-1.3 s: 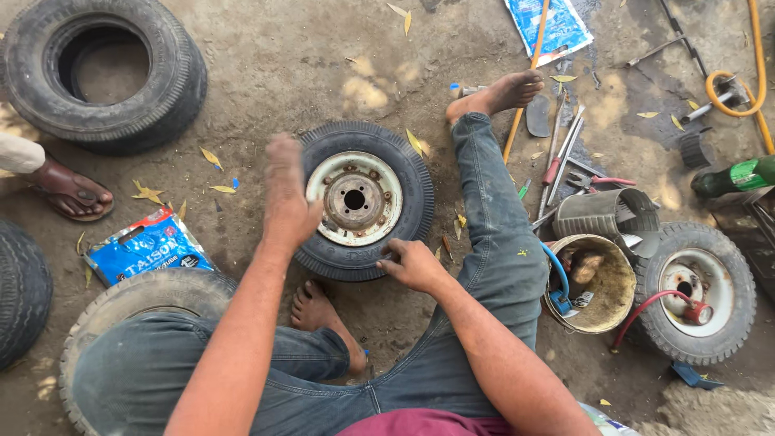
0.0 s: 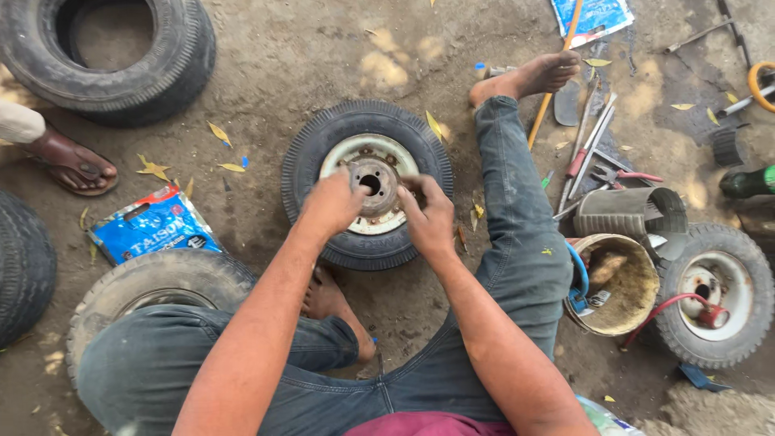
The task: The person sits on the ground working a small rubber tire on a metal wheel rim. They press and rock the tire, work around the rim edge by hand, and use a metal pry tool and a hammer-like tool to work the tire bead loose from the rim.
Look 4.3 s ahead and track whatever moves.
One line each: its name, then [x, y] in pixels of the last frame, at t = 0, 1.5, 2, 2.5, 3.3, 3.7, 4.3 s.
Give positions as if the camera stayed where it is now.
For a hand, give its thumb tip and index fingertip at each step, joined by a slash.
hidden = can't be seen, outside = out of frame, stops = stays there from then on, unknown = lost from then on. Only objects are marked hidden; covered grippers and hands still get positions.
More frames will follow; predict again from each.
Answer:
metal T-handle socket wrench: [354, 182] [347, 189] [357, 202] [348, 209] [338, 215] [336, 205] [335, 191]
left hand: [366, 188]/[349, 176] [344, 151]/[350, 153] [384, 180]/[394, 171] [323, 147]/[320, 146] [343, 210]/[294, 169] [341, 209]/[293, 170] [347, 209]/[295, 169]
right hand: [397, 190]/[402, 179] [355, 198]/[357, 184] [341, 203]/[339, 199] [365, 222]/[342, 198] [337, 232]/[349, 206] [323, 208]/[347, 201] [332, 204]/[323, 176]

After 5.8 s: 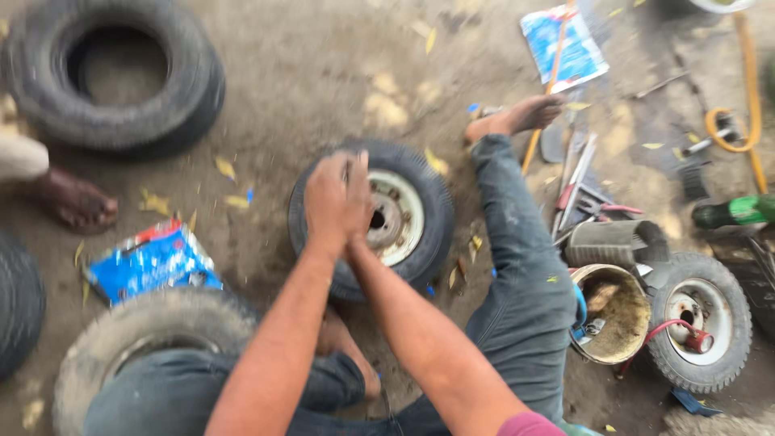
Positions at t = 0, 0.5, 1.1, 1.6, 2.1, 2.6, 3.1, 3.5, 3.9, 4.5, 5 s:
metal T-handle socket wrench: [349, 188] [349, 210] [332, 202] [334, 196] [316, 186] [336, 194] [340, 195] [321, 193] [344, 197] [336, 183] [328, 191]
left hand: [357, 163]/[350, 172] [352, 184]/[295, 162] [366, 188]/[349, 186] [348, 202]/[338, 189] [334, 174]/[281, 151] [355, 189]/[344, 186] [350, 196]/[352, 177] [327, 167]/[290, 151] [375, 200]/[358, 185] [350, 192]/[338, 154] [338, 175]/[295, 155]
right hand: [353, 172]/[353, 165] [368, 218]/[351, 219] [397, 276]/[403, 271] [394, 277]/[400, 274] [393, 279]/[399, 276] [391, 282]/[397, 277] [388, 284]/[394, 278] stops

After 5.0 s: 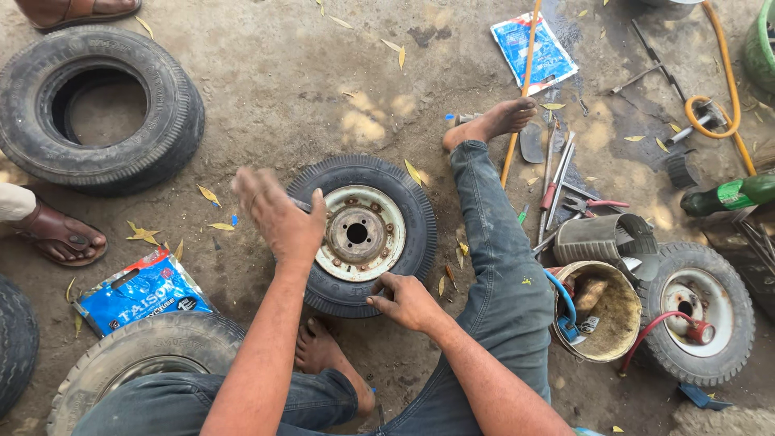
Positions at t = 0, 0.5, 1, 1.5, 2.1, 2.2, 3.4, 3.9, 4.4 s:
metal T-handle socket wrench: [305, 208] [332, 219] [300, 207] [319, 212] [323, 209] [325, 216] [320, 213] [319, 214] [313, 224]
left hand: [315, 192]/[270, 176] [339, 220]/[350, 199] [312, 192]/[293, 176] [333, 199]/[302, 178] [331, 205]/[330, 191] [346, 208]/[336, 208] [331, 208]/[321, 188] [323, 202]/[300, 173] [319, 210]/[295, 157]

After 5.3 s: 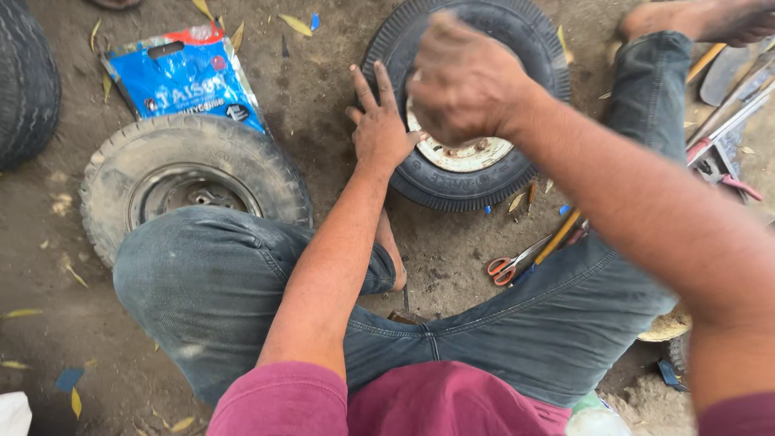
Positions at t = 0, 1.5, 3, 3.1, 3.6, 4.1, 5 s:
metal T-handle socket wrench: [426, 91] [538, 117] [569, 120] [565, 118] [560, 120] [562, 115] [540, 128]
left hand: [425, 136]/[374, 60] [421, 134]/[371, 57] [550, 130]/[553, 121] [552, 127]/[551, 118] [546, 129]/[547, 121] [547, 123]/[548, 114] [523, 137]/[538, 119]
right hand: [422, 100]/[437, 86] [557, 122]/[577, 118] [582, 101]/[592, 125] [587, 99]/[604, 116] [585, 117]/[600, 99] [596, 122]/[610, 101] [568, 103]/[600, 77]

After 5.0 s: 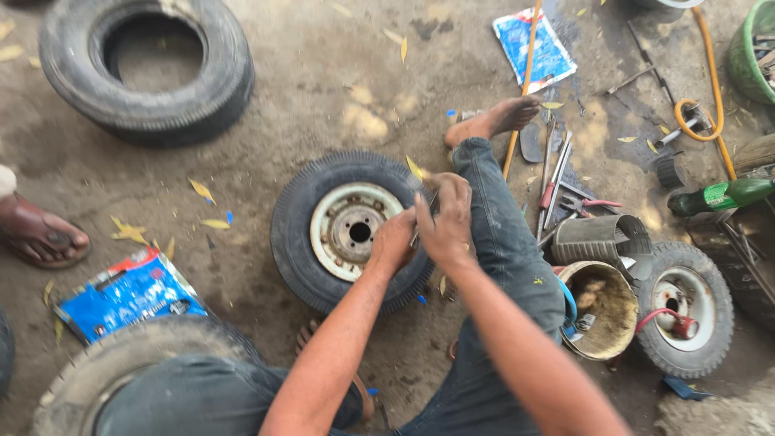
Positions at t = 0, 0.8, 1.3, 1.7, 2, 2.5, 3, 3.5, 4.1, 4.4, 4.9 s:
metal T-handle socket wrench: [418, 224] [413, 224] [420, 215] [422, 222] [419, 213] [426, 214] [413, 215] [402, 220] [414, 215] [408, 217] [407, 219]
left hand: [416, 234]/[419, 218] [420, 230]/[415, 224] [419, 223]/[414, 217] [421, 225]/[418, 218] [418, 220]/[416, 215] [430, 222]/[421, 217] [419, 237]/[406, 215] [404, 274]/[385, 248] [405, 271]/[384, 245] [407, 272]/[380, 248] [409, 276]/[379, 257]
right hand: [420, 203]/[429, 181] [423, 209]/[440, 209] [417, 210]/[433, 220] [427, 217]/[437, 204] [440, 220]/[438, 190] [440, 223]/[439, 196] [416, 215]/[436, 205] [408, 203]/[407, 195] [437, 193]/[436, 172] [424, 231]/[422, 208] [420, 210]/[428, 208]

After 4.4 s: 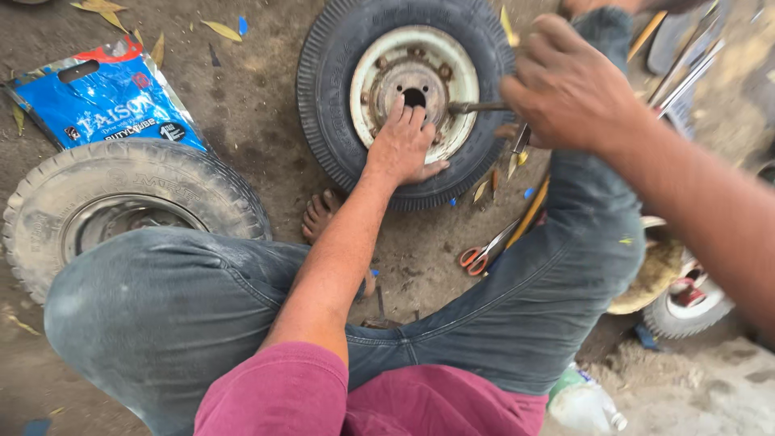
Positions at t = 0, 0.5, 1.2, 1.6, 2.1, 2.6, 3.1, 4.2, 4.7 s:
metal T-handle socket wrench: [490, 107] [482, 106] [484, 111] [485, 105] [491, 73] [474, 78] [475, 53] [471, 143] [466, 136]
right hand: [503, 133]/[515, 100] [504, 99]/[517, 100] [472, 135]/[525, 122] [493, 122]/[515, 108] [522, 86]/[533, 75] [478, 106]/[479, 85] [468, 37]/[479, 29] [485, 140]/[483, 124] [489, 90]/[495, 85]

